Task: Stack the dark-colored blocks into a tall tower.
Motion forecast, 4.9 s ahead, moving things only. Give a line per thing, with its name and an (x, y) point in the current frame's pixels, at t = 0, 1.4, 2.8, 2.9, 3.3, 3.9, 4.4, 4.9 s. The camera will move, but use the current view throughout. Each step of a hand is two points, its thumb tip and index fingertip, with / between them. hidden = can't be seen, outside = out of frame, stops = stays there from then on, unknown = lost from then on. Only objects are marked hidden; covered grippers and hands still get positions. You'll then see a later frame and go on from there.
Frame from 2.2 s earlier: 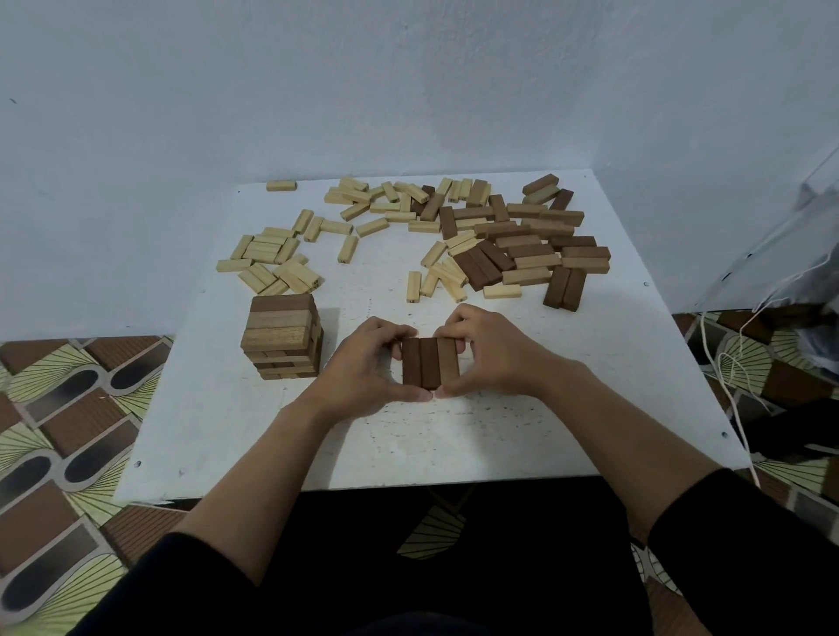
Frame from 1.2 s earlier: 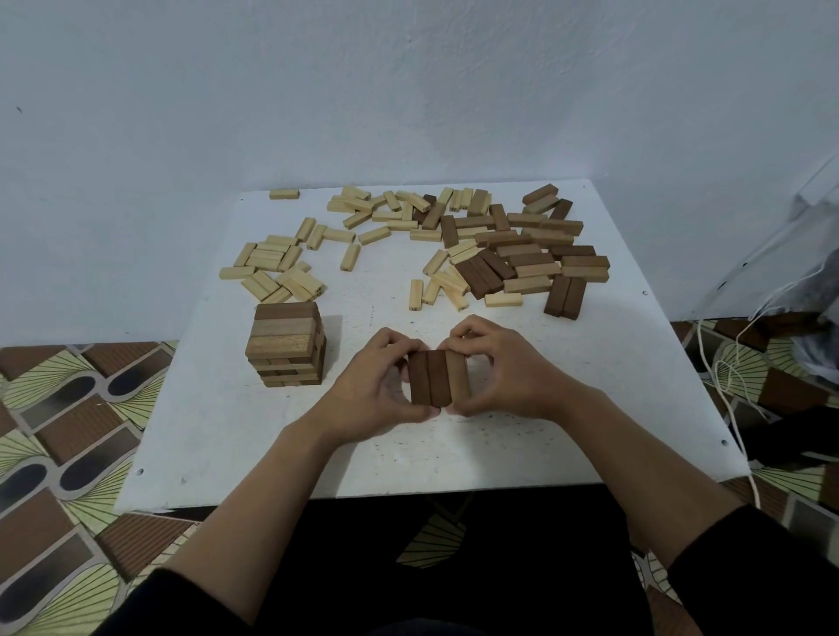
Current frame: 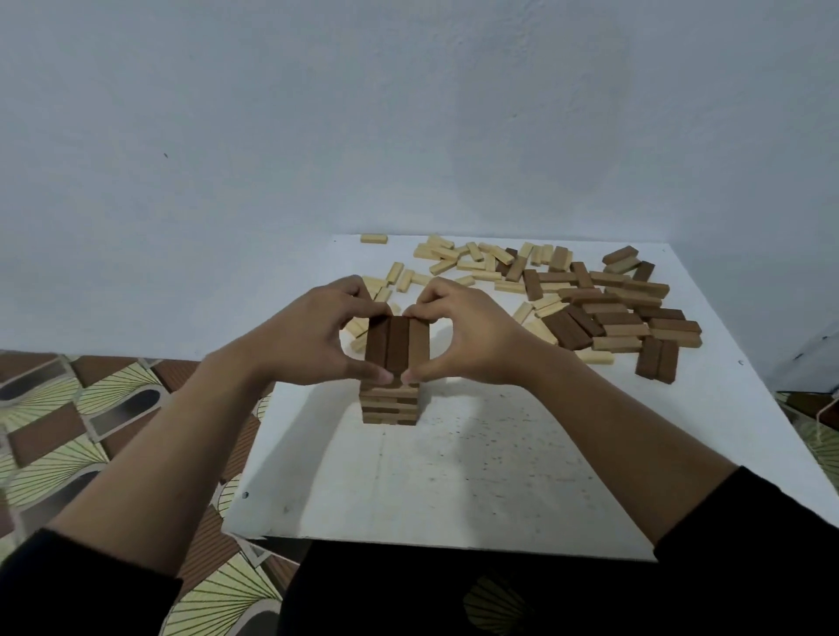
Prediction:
row of three brown wooden blocks: (397, 346) (392, 365) (384, 366) stops
dark brown wooden block: (560, 330) (560, 330) (560, 330) (560, 330) (560, 330) (560, 332) (552, 372) (516, 393)
left hand: (396, 383)/(396, 319) (382, 390)/(390, 336) (505, 347)/(516, 341) (534, 363)/(548, 360) (568, 381)/(567, 346) (563, 361)/(563, 337) (551, 380)/(554, 374) (523, 416)/(513, 401)
right hand: (396, 375)/(399, 318) (387, 393)/(397, 342) (549, 364)/(542, 361) (569, 379)/(563, 371) (576, 377)/(571, 363) (587, 356)/(587, 341) (585, 353)/(586, 332) (580, 356)/(589, 329)

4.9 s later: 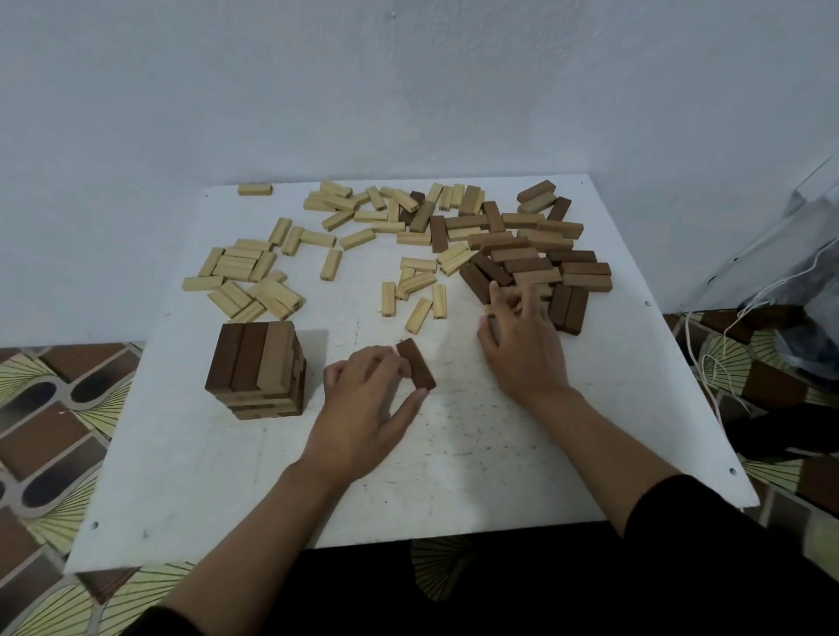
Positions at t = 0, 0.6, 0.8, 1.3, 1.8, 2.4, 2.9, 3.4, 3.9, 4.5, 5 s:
dark brown wooden block: (416, 363) (405, 360) (402, 361) (403, 363) (403, 365) (406, 374) (402, 376) (410, 386) (410, 387) (408, 389) (419, 406)
dark brown wooden block: (476, 282) (461, 304) (452, 318) (421, 365) (423, 366) (426, 374) (421, 375) (428, 378) (428, 381) (427, 384) (424, 387)
dark brown wooden block: (558, 306) (558, 306) (558, 306) (558, 306) (558, 306) (447, 374) (441, 377) (446, 372) (445, 375) (442, 377) (427, 369)
left hand: (419, 390)/(410, 374) (409, 370)/(418, 356) (401, 371)/(412, 352) (406, 374)/(412, 347) (415, 377)/(413, 350) (417, 385)/(417, 356) (416, 403)/(412, 341) (426, 414)/(411, 347) (429, 416)/(413, 355) (372, 352)/(394, 340) (378, 353)/(386, 338)
right hand: (485, 314)/(497, 282) (473, 330)/(480, 310) (462, 343)/(464, 323) (435, 383)/(425, 367) (557, 328)/(560, 312) (454, 396)/(449, 379) (430, 417)/(438, 337) (443, 409)/(425, 348) (445, 407)/(422, 351) (393, 411)/(456, 337) (431, 418)/(422, 342)

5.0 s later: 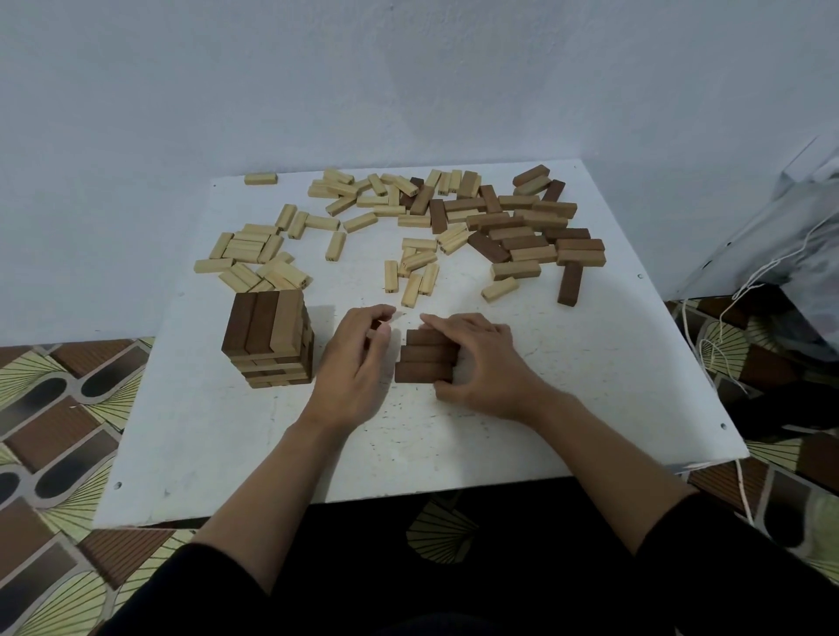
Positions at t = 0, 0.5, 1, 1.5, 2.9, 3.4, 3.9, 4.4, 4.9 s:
dark brown wooden block: (423, 372) (424, 372) (430, 372) (431, 373) (430, 372) (430, 373) (429, 373) (430, 372) (446, 376)
dark brown wooden block: (427, 354) (428, 353) (429, 354) (429, 355) (429, 355) (429, 355) (428, 355) (429, 354) (447, 356)
dark brown wooden block: (430, 337) (431, 336) (428, 338) (428, 338) (428, 338) (428, 337) (428, 337) (428, 338) (447, 339)
left hand: (384, 321)/(391, 309) (412, 385)/(381, 334) (408, 380)/(393, 335) (408, 380)/(393, 336) (423, 377)/(411, 316) (421, 377)/(412, 315) (423, 377)/(410, 322) (424, 381)/(411, 327) (442, 387)/(424, 332)
right hand: (435, 383)/(425, 313) (452, 375)/(471, 318) (451, 376)/(457, 326) (450, 377)/(458, 327) (440, 377)/(442, 318) (438, 377)/(440, 318) (437, 379)/(442, 321) (446, 382)/(444, 321) (464, 386)/(459, 331)

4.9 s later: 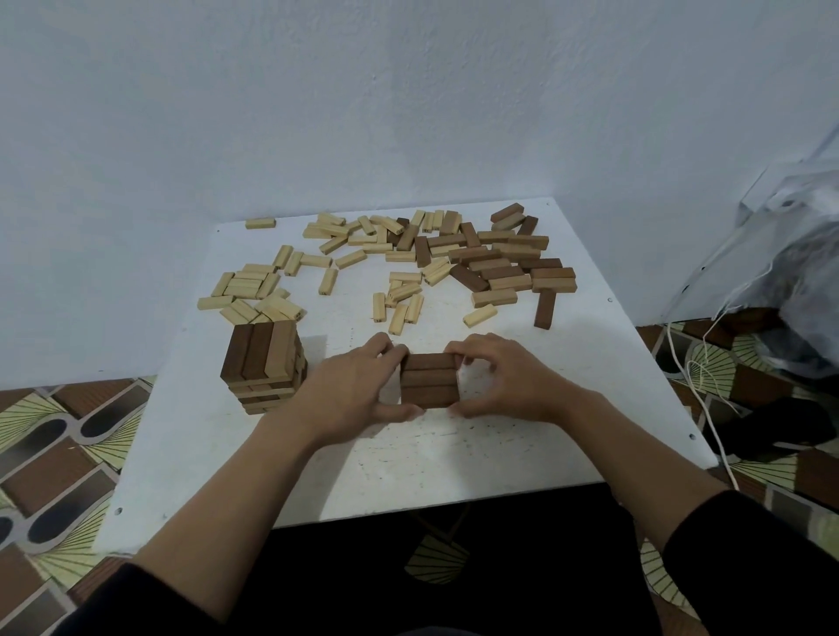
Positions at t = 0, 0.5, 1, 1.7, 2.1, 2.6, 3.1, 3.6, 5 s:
dark brown wooden block: (430, 396) (368, 369) (254, 329) (252, 356) stops
dark brown wooden block: (430, 378) (368, 346) (259, 309) (255, 336) stops
dark brown wooden block: (430, 362) (368, 326) (262, 289) (258, 318) stops
left hand: (425, 405)/(408, 356) (358, 380)/(339, 327) (230, 339)/(241, 293) (218, 366)/(243, 320) (220, 372)/(246, 324) (216, 369)/(243, 324) (185, 322)/(200, 290) (219, 371)/(209, 327) (222, 370)/(220, 328)
right hand: (446, 405)/(442, 354) (389, 383)/(383, 319) (272, 341)/(285, 296) (264, 365)/(279, 299) (266, 368)/(280, 307) (265, 370)/(280, 307) (283, 325)/(304, 292) (283, 338)/(298, 305) (269, 336)/(291, 303)

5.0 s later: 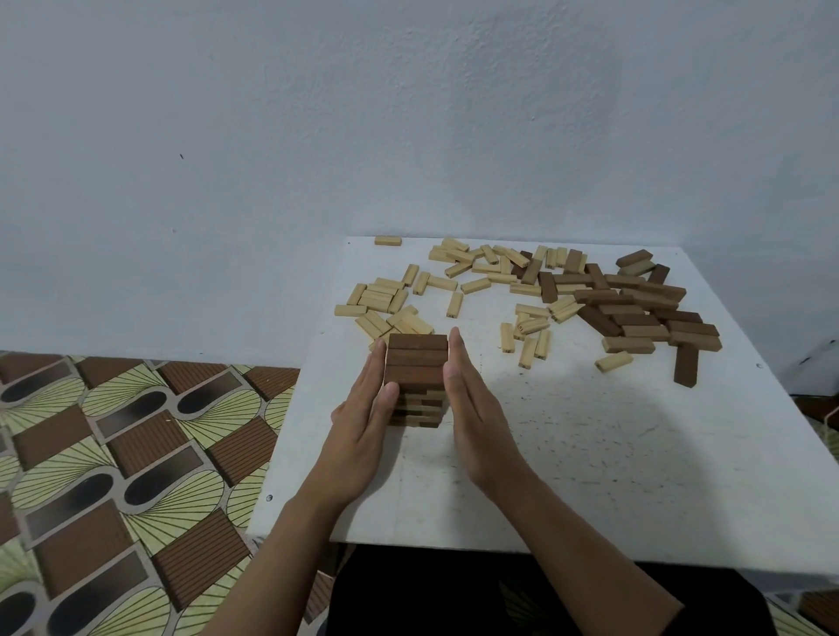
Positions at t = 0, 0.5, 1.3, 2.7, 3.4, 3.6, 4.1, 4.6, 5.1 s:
left hand: (391, 381)/(384, 340) (371, 397)/(378, 367) (391, 418)/(404, 381) (388, 385)/(392, 345) stops
right hand: (449, 358)/(452, 326) (465, 380)/(459, 355) (440, 405)/(429, 372) (442, 392)/(449, 345) stops

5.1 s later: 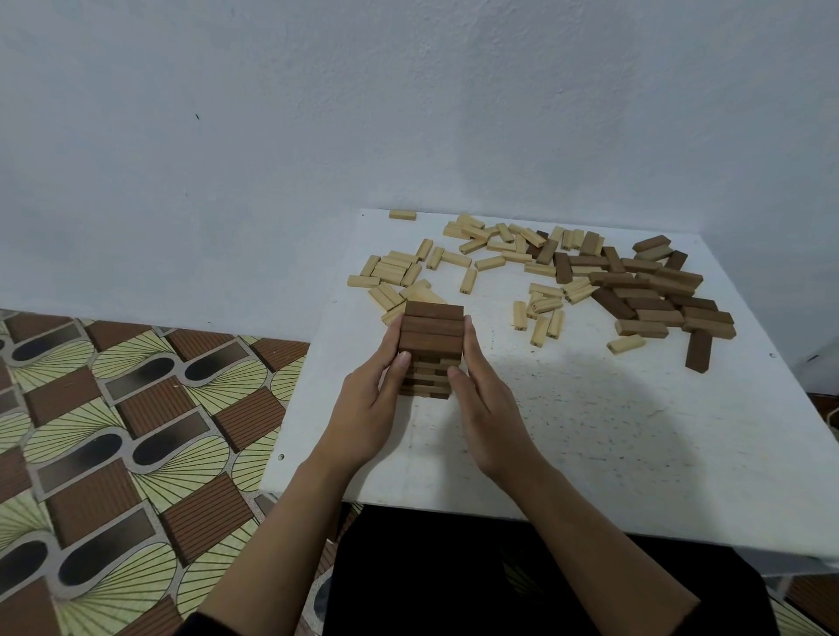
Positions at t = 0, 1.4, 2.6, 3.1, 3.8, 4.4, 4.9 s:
dark brown wooden block: (699, 350) (699, 350) (695, 361) (672, 374) (600, 389) (583, 405) (572, 420)
tan-brown wooden block: (641, 328) (641, 328) (641, 328) (636, 343) (583, 373) (577, 392) (568, 404)
medium brown wooden block: (659, 316) (659, 316) (659, 316) (659, 316) (659, 316) (656, 323) (597, 368)
left hand: (401, 355)/(407, 315) (472, 422)/(482, 442) (621, 356)/(625, 341) (658, 377)/(640, 348) (586, 408)/(587, 385) (559, 424)/(572, 397) (543, 434)/(561, 408)
right hand: (455, 363)/(467, 316) (557, 402)/(551, 401) (697, 371)/(694, 353) (692, 379)/(688, 360) (610, 384)/(614, 359) (659, 348)/(645, 322) (610, 387)/(587, 361)

